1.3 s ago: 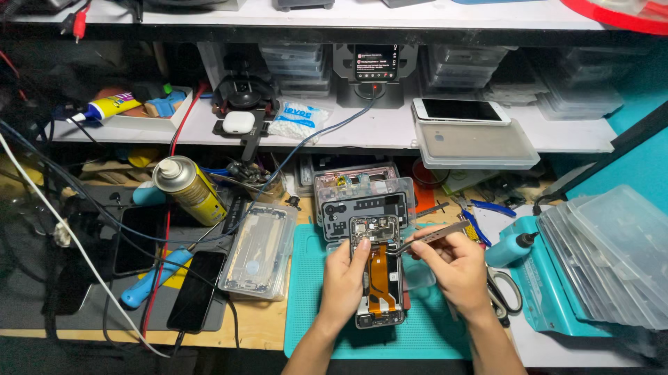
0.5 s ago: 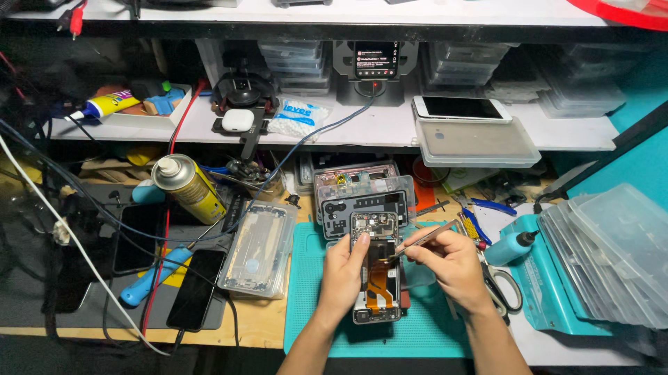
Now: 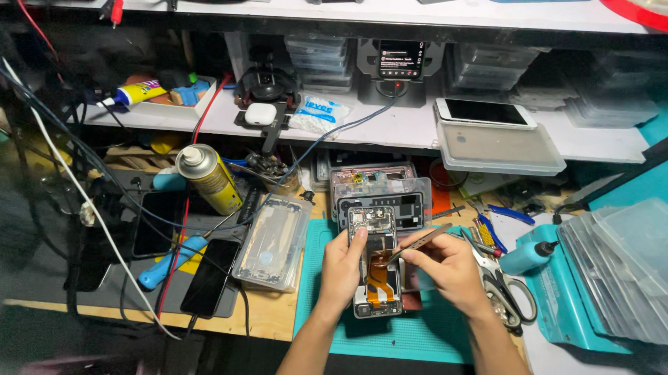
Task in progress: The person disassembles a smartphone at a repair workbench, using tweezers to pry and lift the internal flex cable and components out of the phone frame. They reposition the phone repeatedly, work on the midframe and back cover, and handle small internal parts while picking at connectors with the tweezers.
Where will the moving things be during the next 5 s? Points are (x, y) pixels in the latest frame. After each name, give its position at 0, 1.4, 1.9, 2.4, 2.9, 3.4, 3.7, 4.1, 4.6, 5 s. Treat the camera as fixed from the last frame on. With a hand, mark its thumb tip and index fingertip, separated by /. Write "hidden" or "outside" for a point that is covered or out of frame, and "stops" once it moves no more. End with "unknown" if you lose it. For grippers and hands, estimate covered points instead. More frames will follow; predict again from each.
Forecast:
opened smartphone frame: (375, 262) (368, 254) (366, 253) (363, 252) (364, 252) (363, 252) (361, 251) (353, 242) (387, 233) (338, 230)
metal tweezers: (421, 242) (408, 249) (408, 250) (410, 250) (411, 250) (411, 248) (422, 248) (425, 238) (426, 243) (457, 255)
orange flex cable with small board: (379, 277) (373, 268) (372, 271) (370, 267) (368, 263) (367, 259) (367, 257) (355, 244) (391, 235) (346, 228)
left hand: (363, 230)/(377, 231) (354, 224)/(367, 226) (352, 222)/(366, 223) (350, 222)/(365, 221) (351, 221)/(364, 221) (349, 222)/(363, 221) (347, 220)/(360, 219) (328, 213)/(346, 209) (355, 230)/(402, 226) (323, 238)/(359, 221)
right hand: (408, 254)/(405, 245) (396, 266)/(393, 257) (397, 270)/(393, 262) (400, 269)/(397, 263) (399, 269)/(396, 263) (399, 265)/(396, 258) (408, 261)/(406, 252) (416, 242)/(406, 248) (417, 250)/(405, 246) (464, 234)/(438, 249)

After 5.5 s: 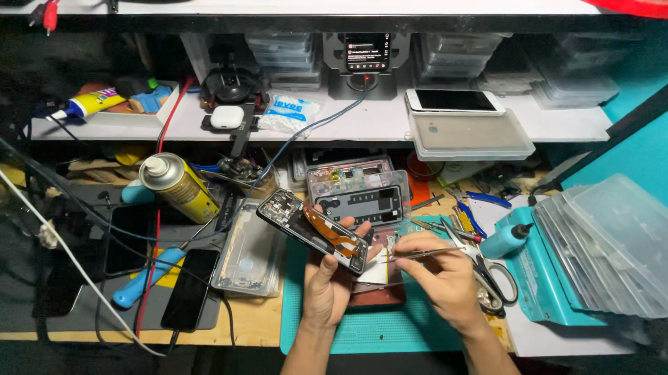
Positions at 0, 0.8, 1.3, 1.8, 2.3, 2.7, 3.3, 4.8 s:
opened smartphone frame: (313, 231) (315, 230) (316, 230) (317, 231) (316, 230) (313, 230) (315, 229) (265, 225)
metal tweezers: (426, 253) (412, 277) (410, 280) (409, 280) (406, 279) (402, 285) (405, 284) (430, 238)
orange flex cable with small board: (331, 232) (331, 232) (329, 230) (329, 229) (328, 230) (326, 230) (323, 228) (358, 258)
left hand: (328, 258)/(325, 214) (327, 253)/(323, 213) (319, 248)/(328, 217) (319, 247)/(328, 217) (320, 247)/(325, 216) (320, 245)/(321, 215) (322, 249)/(326, 212) (252, 242)/(282, 211)
right hand: (402, 263)/(400, 250) (389, 274)/(381, 261) (389, 273)/(381, 262) (387, 274)/(380, 263) (386, 274)/(379, 263) (380, 273)/(375, 262) (385, 273)/(378, 261) (410, 240)/(406, 234)

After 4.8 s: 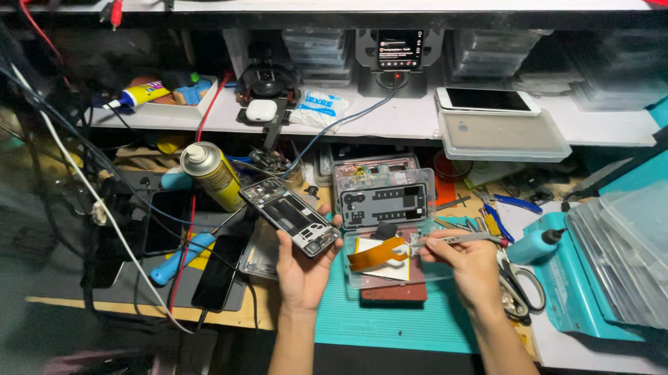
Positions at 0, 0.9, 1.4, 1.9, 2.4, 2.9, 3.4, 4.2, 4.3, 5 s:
opened smartphone frame: (290, 217) (341, 208) (354, 206) (370, 209) (372, 211) (371, 209) (392, 216) (374, 212) stops
metal tweezers: (454, 240) (470, 237) (481, 241) (458, 253) (452, 254) (452, 258) (432, 262) (431, 260) (426, 261) (421, 260)
orange flex cable with small board: (379, 254) (361, 239) stops
left hand: (277, 232)/(307, 204) (315, 220)/(356, 201) (332, 219)/(371, 202) (343, 220)/(390, 209) (343, 221)/(393, 210) (345, 221)/(391, 210) (358, 229)/(399, 219) (347, 223)/(396, 216) stops
right hand: (432, 240)/(429, 234) (448, 236)/(445, 230) (457, 241)/(458, 226) (437, 260)/(435, 246) (431, 260)/(429, 248) (431, 264)/(428, 249) (415, 271)/(410, 258) (415, 266)/(406, 261) (411, 265)/(402, 260) (406, 264)/(401, 259)

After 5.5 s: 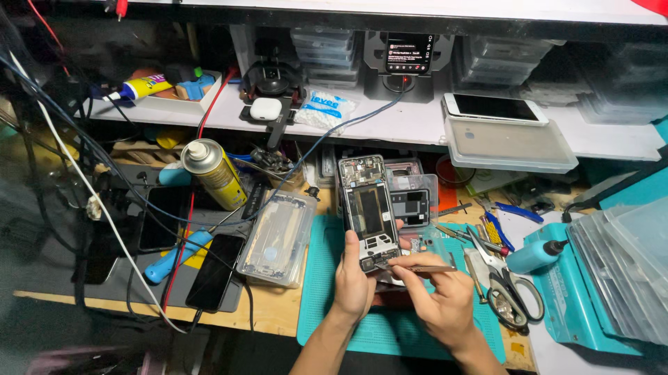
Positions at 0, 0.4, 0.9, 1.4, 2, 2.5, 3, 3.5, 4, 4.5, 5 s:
opened smartphone frame: (369, 214) (368, 215) (377, 214) (400, 223) (416, 235) (410, 233) (397, 223) (404, 227) (410, 229) (403, 224) (350, 217)
metal tweezers: (417, 269) (423, 268) (426, 263) (428, 264) (429, 260) (429, 255) (430, 251) (430, 240) (433, 236) (429, 238) (436, 232)
left hand: (346, 231)/(394, 221) (343, 232)/(396, 225) (347, 233)/(390, 226) (365, 254)/(394, 251) (373, 253)/(397, 265) (373, 246)/(398, 260) (368, 239)/(399, 254) (368, 231)/(404, 250) (393, 242)/(410, 253) (384, 239)/(400, 248) (387, 253)/(379, 209)
right hand: (402, 270)/(399, 262) (406, 268)/(402, 260) (410, 267)/(405, 253) (415, 270)/(409, 260) (415, 270)/(409, 265) (414, 268)/(408, 266) (416, 259)/(408, 255) (416, 252)/(413, 247) (419, 248)/(416, 248) (414, 248)/(411, 244) (428, 241)/(419, 241)

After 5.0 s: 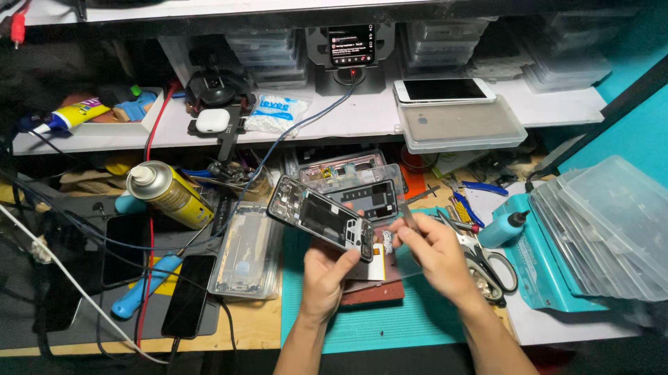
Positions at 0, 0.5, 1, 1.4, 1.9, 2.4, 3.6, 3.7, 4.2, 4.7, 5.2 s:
opened smartphone frame: (320, 218) (353, 269) (360, 273) (362, 271) (325, 261) (304, 253) (325, 264) (323, 264) (333, 266) (337, 265) (317, 247)
metal tweezers: (408, 220) (392, 241) (383, 245) (378, 246) (392, 240) (414, 229) (386, 240) (387, 238) (399, 230) (393, 239) (432, 230)
left hand: (362, 249)/(349, 205) (385, 278)/(348, 220) (384, 278)/(356, 227) (384, 278)/(357, 226) (366, 270)/(329, 217) (348, 268)/(312, 216) (370, 271)/(343, 218) (368, 270)/(340, 219) (371, 274)/(346, 221) (374, 267)/(353, 222) (351, 259)/(326, 223)
right hand: (402, 230)/(394, 231) (373, 250)/(370, 244) (371, 251)/(371, 258) (376, 254)/(377, 258) (378, 247)/(369, 245) (397, 236)/(391, 228) (373, 247)/(374, 230) (374, 249)/(375, 229) (379, 241)/(381, 237) (381, 242)/(381, 233) (427, 221)/(412, 235)

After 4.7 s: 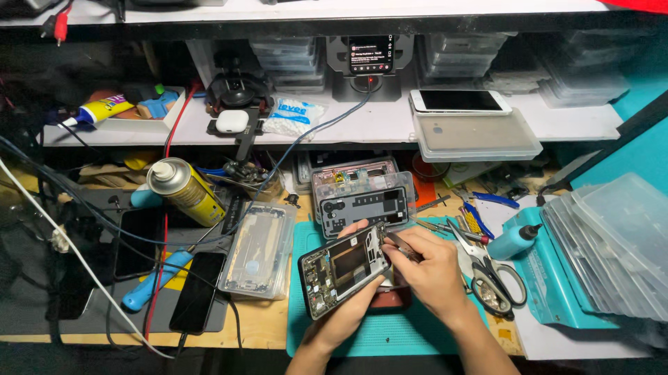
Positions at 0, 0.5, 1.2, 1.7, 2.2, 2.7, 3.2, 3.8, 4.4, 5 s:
opened smartphone frame: (345, 269) (325, 250) (328, 255) (338, 267) (338, 268) (337, 269) (341, 269) (337, 270) stops
metal tweezers: (402, 246) (441, 239) (430, 246) (429, 244) (427, 243) (424, 246) (427, 244) (426, 250) (428, 246) (417, 260)
left hand: (382, 273)/(363, 227) (359, 264)/(335, 227) (370, 265)/(338, 219) (389, 264)/(352, 214) (391, 264)/(362, 212) (391, 259)/(357, 214) (395, 266)/(363, 218) (391, 258)/(358, 211) (391, 264)/(360, 214) (388, 260)/(354, 214)
right hand: (390, 249)/(390, 239) (436, 230)/(420, 243) (410, 249)/(403, 241) (406, 248)/(403, 241) (401, 247)/(398, 240) (400, 246)/(397, 238) (401, 243)/(400, 234) (402, 249)/(402, 240) (402, 244)/(401, 235) (393, 254)/(397, 242)

